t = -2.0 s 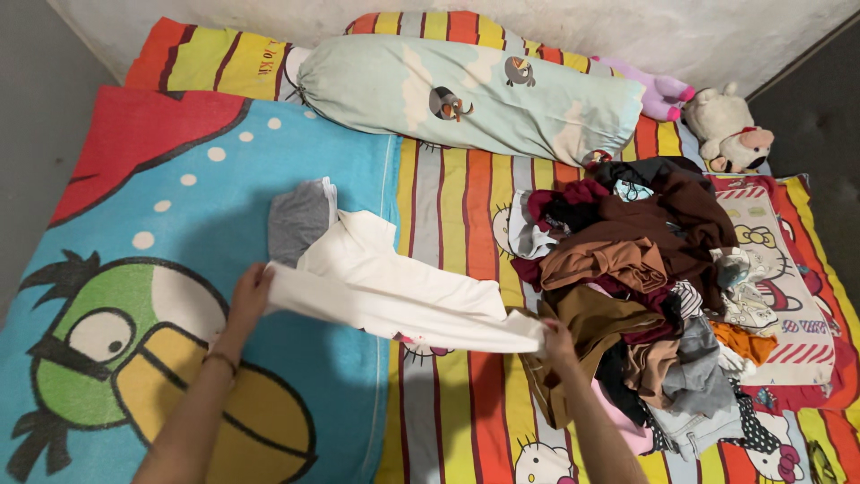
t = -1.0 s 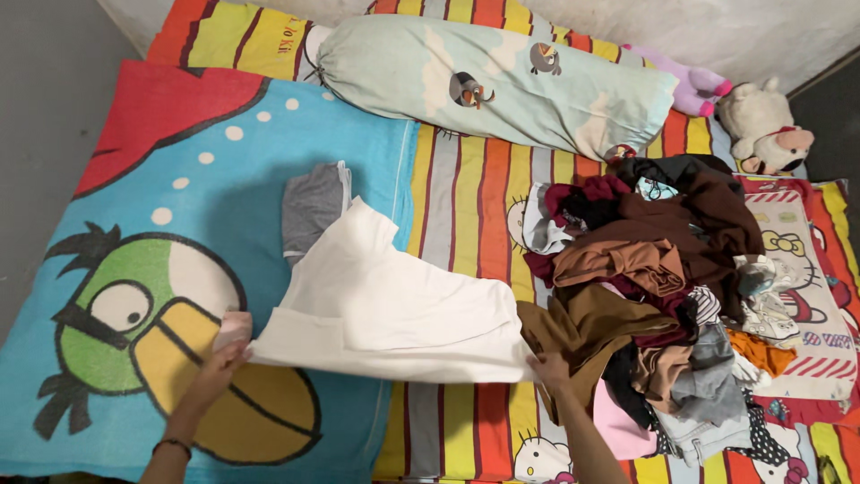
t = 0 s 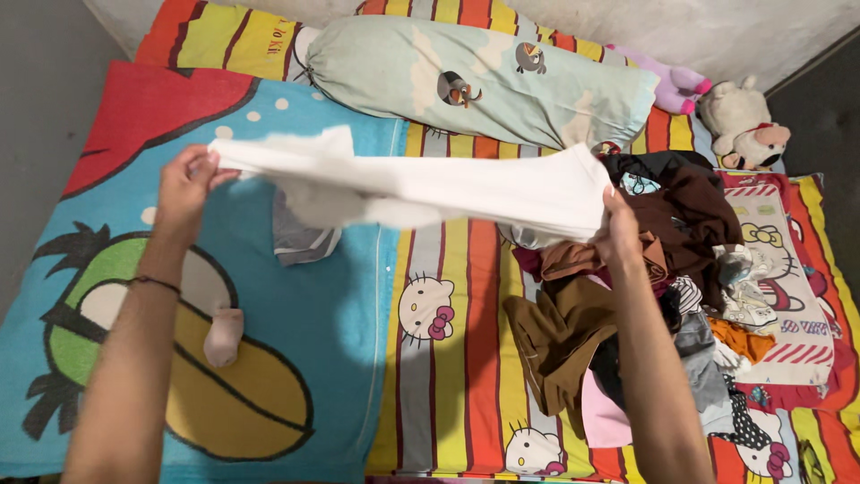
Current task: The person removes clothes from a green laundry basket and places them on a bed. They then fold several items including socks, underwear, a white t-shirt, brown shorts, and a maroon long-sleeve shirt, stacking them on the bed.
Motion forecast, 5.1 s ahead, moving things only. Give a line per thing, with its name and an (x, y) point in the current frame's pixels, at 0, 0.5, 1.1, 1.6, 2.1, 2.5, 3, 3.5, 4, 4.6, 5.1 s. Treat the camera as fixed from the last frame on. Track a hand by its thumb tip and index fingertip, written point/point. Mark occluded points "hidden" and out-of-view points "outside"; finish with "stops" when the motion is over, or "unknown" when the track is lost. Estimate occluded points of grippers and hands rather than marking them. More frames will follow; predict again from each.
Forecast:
white t-shirt with floral logo: (410, 188) (385, 309) (400, 280) (398, 299) (392, 334) (392, 338) (408, 345) (418, 335) (403, 334) (393, 352) (387, 355)
left hand: (215, 160)/(223, 159) (246, 341)/(249, 329) (245, 259)/(248, 253) (242, 301)/(230, 318) (246, 366)/(248, 366) (254, 373)/(249, 374) (334, 263)/(339, 250) (339, 232)/(343, 231) (359, 232)/(353, 216) (280, 333)/(296, 328) (342, 348)/(340, 320)
right hand: (606, 194)/(593, 185) (538, 333)/(532, 331) (567, 277)/(565, 281) (550, 321)/(554, 309) (528, 398)/(530, 389) (523, 413)/(527, 403) (510, 318)/(519, 287) (514, 317)/(512, 304) (525, 315)/(522, 306) (529, 373)/(522, 358) (509, 370)/(515, 374)

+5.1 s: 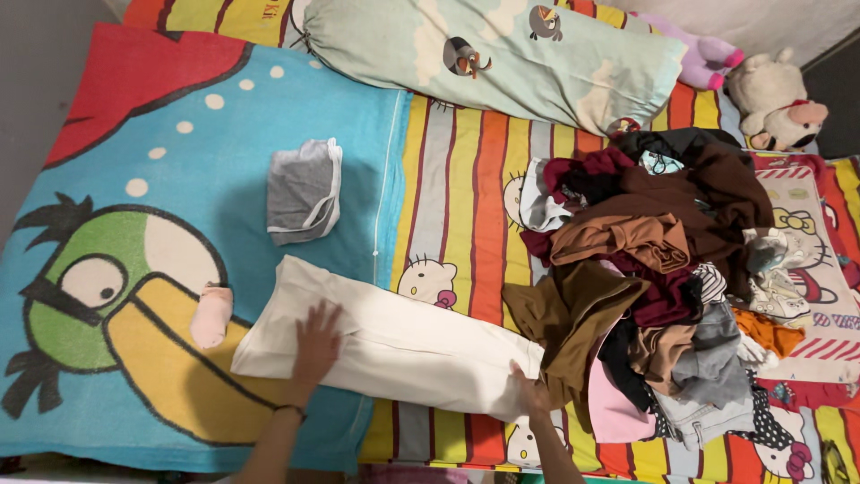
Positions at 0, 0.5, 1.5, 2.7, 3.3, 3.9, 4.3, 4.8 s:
white t-shirt with floral logo: (387, 343) (335, 331) (326, 323) (290, 305) (274, 290) (291, 303) stops
folded pale pink socks: (211, 316) (211, 316) (211, 316) (211, 316) (211, 316) (211, 316) (211, 311) (114, 338)
left hand: (339, 335)/(337, 306) (322, 318)/(332, 301) (263, 315)/(260, 294) (248, 325)/(274, 317) (242, 301)/(255, 298) (250, 360)/(260, 356) (219, 333)/(188, 339) (139, 340)/(91, 347)
right hand: (514, 361)/(521, 365) (398, 325)/(402, 309) (391, 332)/(406, 332) (332, 311)/(332, 303) (323, 308)/(312, 304) (319, 355)/(323, 361) (325, 366)/(329, 370) (329, 363)/(329, 361)

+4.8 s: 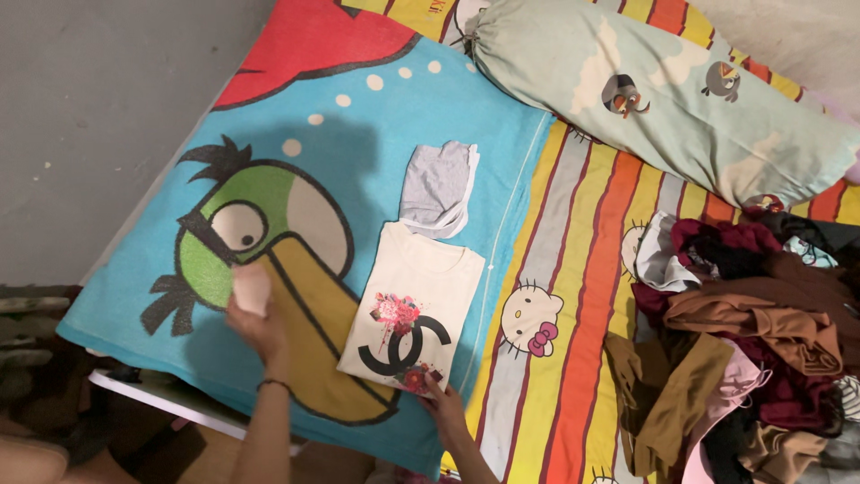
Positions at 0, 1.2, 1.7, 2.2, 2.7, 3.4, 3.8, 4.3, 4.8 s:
white t-shirt with floral logo: (411, 309) (293, 169) (328, 254) (333, 267) stops
gray underwear with white trim: (438, 188) (438, 188) (438, 188) (438, 188) (447, 194) (454, 220) (438, 239) stops
folded pale pink socks: (251, 289) (260, 315) (260, 315) (260, 315) (260, 315) (260, 315) (264, 303) (209, 317) hidden
left hand: (274, 299)/(237, 293) (218, 193)/(238, 183) (305, 312)/(301, 314) (307, 333)/(300, 341) (418, 247)/(406, 244) (420, 258)/(410, 240) (272, 314)/(230, 303) (252, 314)/(206, 304) (474, 365)/(477, 342)
right hand: (430, 378)/(426, 374) (362, 150)/(345, 152) (380, 293)/(377, 292) (396, 301)/(398, 304) (449, 209)/(443, 213) (474, 253)/(470, 246) (392, 341)/(392, 335) (479, 387)/(477, 379) (636, 450)/(652, 437)

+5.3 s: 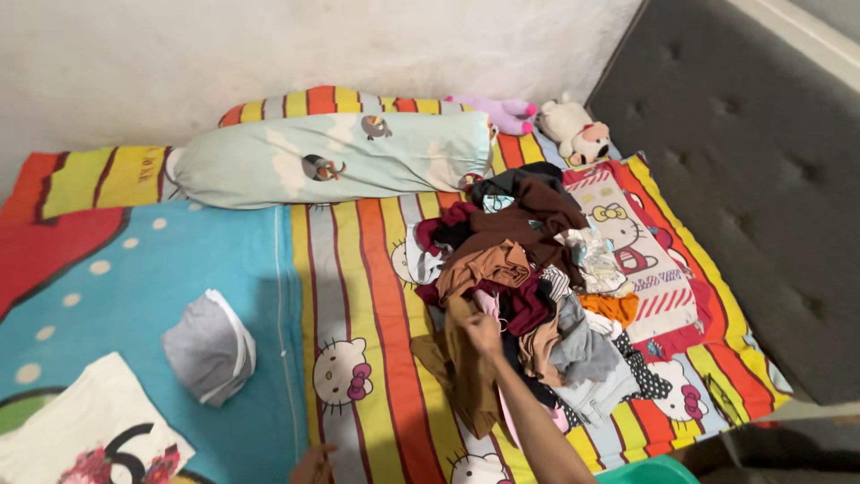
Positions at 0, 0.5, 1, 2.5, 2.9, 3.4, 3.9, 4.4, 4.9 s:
olive-brown shorts: (464, 356) (490, 310) (465, 266) (405, 324) (327, 325) (327, 298) (369, 284) (374, 301) (365, 271)
left hand: (343, 437)/(343, 424) (453, 379)/(433, 343) (392, 296)/(388, 284) (335, 316)/(338, 280) (255, 283)/(288, 266) (166, 273)/(186, 267) (210, 277)/(165, 268) (317, 228)/(314, 229) (355, 263)/(351, 221)
right hand: (457, 318)/(463, 325) (557, 257)/(539, 251) (576, 217)/(560, 200) (379, 316)/(394, 285) (381, 339)/(387, 297) (432, 338)/(448, 307) (467, 242)/(470, 226) (404, 222)/(424, 207) (362, 277)/(359, 210)

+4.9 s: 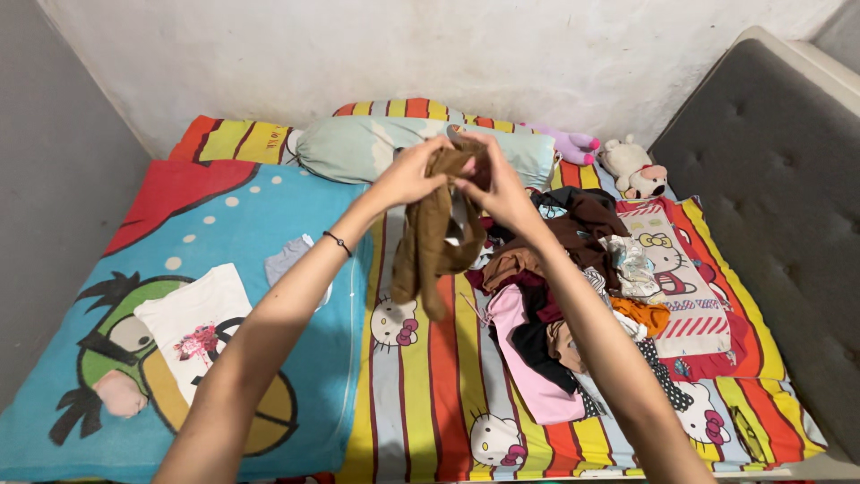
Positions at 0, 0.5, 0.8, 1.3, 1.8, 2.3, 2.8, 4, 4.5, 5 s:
olive-brown shorts: (437, 226) (417, 247) (463, 252) (456, 221) (457, 208) (435, 193) (438, 212) (425, 339) (418, 312) (417, 322)
left hand: (449, 181)/(453, 152) (399, 169)/(428, 141) (397, 219)/(405, 216) (442, 281)/(430, 227) (432, 262)/(417, 268) (408, 230)/(381, 214) (373, 225)/(375, 215) (400, 364)/(419, 340) (410, 326)/(399, 329) (402, 323)/(368, 323)
right hand: (456, 182)/(463, 139) (447, 186)/(450, 170) (449, 171)/(468, 170) (477, 141)/(495, 147) (508, 119)/(526, 85) (507, 113)/(515, 78) (530, 143)/(513, 137) (441, 375)/(446, 361) (438, 302)/(454, 288) (452, 316)/(463, 315)

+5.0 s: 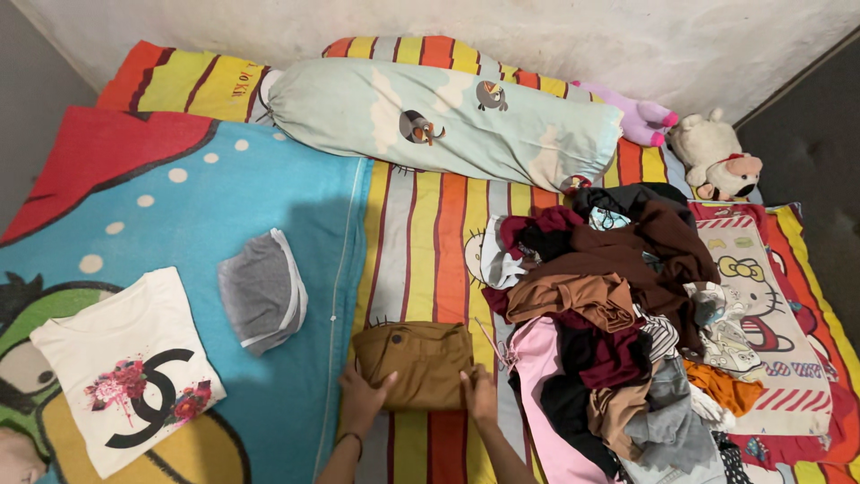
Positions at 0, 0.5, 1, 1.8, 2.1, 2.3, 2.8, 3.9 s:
olive-brown shorts: (413, 366) (388, 350) (289, 314) (255, 290) (260, 300) stops
maroon long-sleeve shirt: (605, 352) (605, 352) (605, 352) (605, 352) (605, 352) (605, 352) (594, 352) (724, 251)
left hand: (393, 374)/(349, 364) (362, 343)/(351, 341) (209, 326)/(218, 330) (221, 376)/(226, 371) (264, 371)/(268, 369) (315, 368)/(320, 366) (462, 374)/(466, 374) (638, 369)/(631, 298)
right hand: (458, 369)/(473, 366) (429, 352)/(426, 354) (314, 307)/(314, 307) (276, 353)/(258, 317) (320, 367)/(311, 330) (421, 368)/(421, 333) (593, 407)/(608, 368) outside

